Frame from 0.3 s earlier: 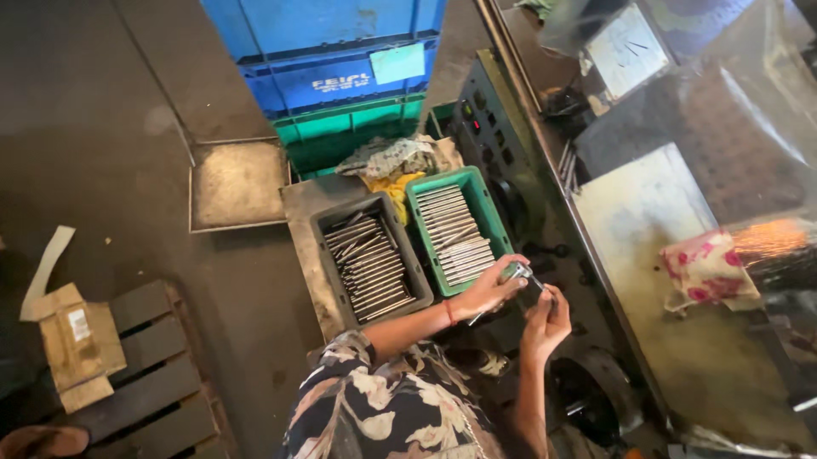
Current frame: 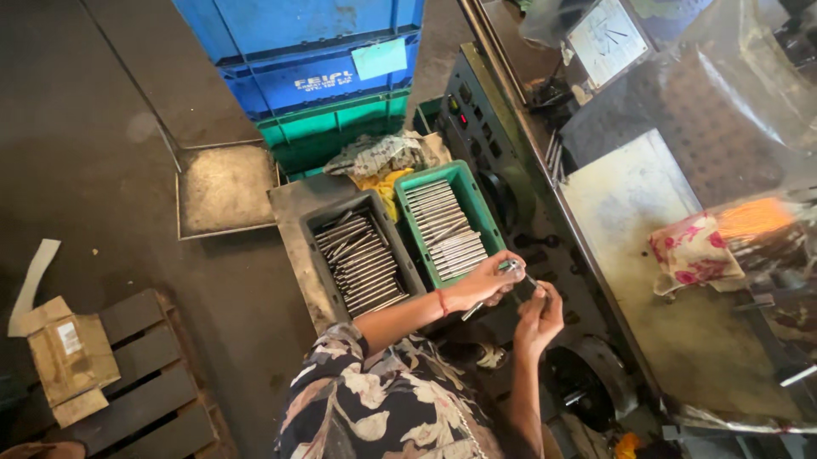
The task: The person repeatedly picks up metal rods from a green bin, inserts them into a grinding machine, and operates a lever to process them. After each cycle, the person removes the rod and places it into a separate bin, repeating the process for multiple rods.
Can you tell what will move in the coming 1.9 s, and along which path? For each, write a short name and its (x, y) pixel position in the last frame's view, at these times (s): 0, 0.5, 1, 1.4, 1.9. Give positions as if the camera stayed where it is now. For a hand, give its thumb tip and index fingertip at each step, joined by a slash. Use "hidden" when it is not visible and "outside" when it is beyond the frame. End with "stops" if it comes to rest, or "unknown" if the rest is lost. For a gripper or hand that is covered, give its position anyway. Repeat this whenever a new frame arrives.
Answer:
metal rod: (477, 307) (482, 312) (487, 317) (492, 327) (499, 339)
small metal screw clamp: (516, 270) (512, 274) (540, 299) (546, 339) (555, 331)
left hand: (521, 275)/(523, 267) (527, 284)/(521, 278) (555, 313)/(548, 308) (559, 357)/(554, 346) (559, 338)/(555, 335)
right hand: (542, 291)/(537, 284) (539, 292)/(526, 305) (541, 324)/(555, 322) (543, 368)/(554, 370) (546, 359)/(551, 359)

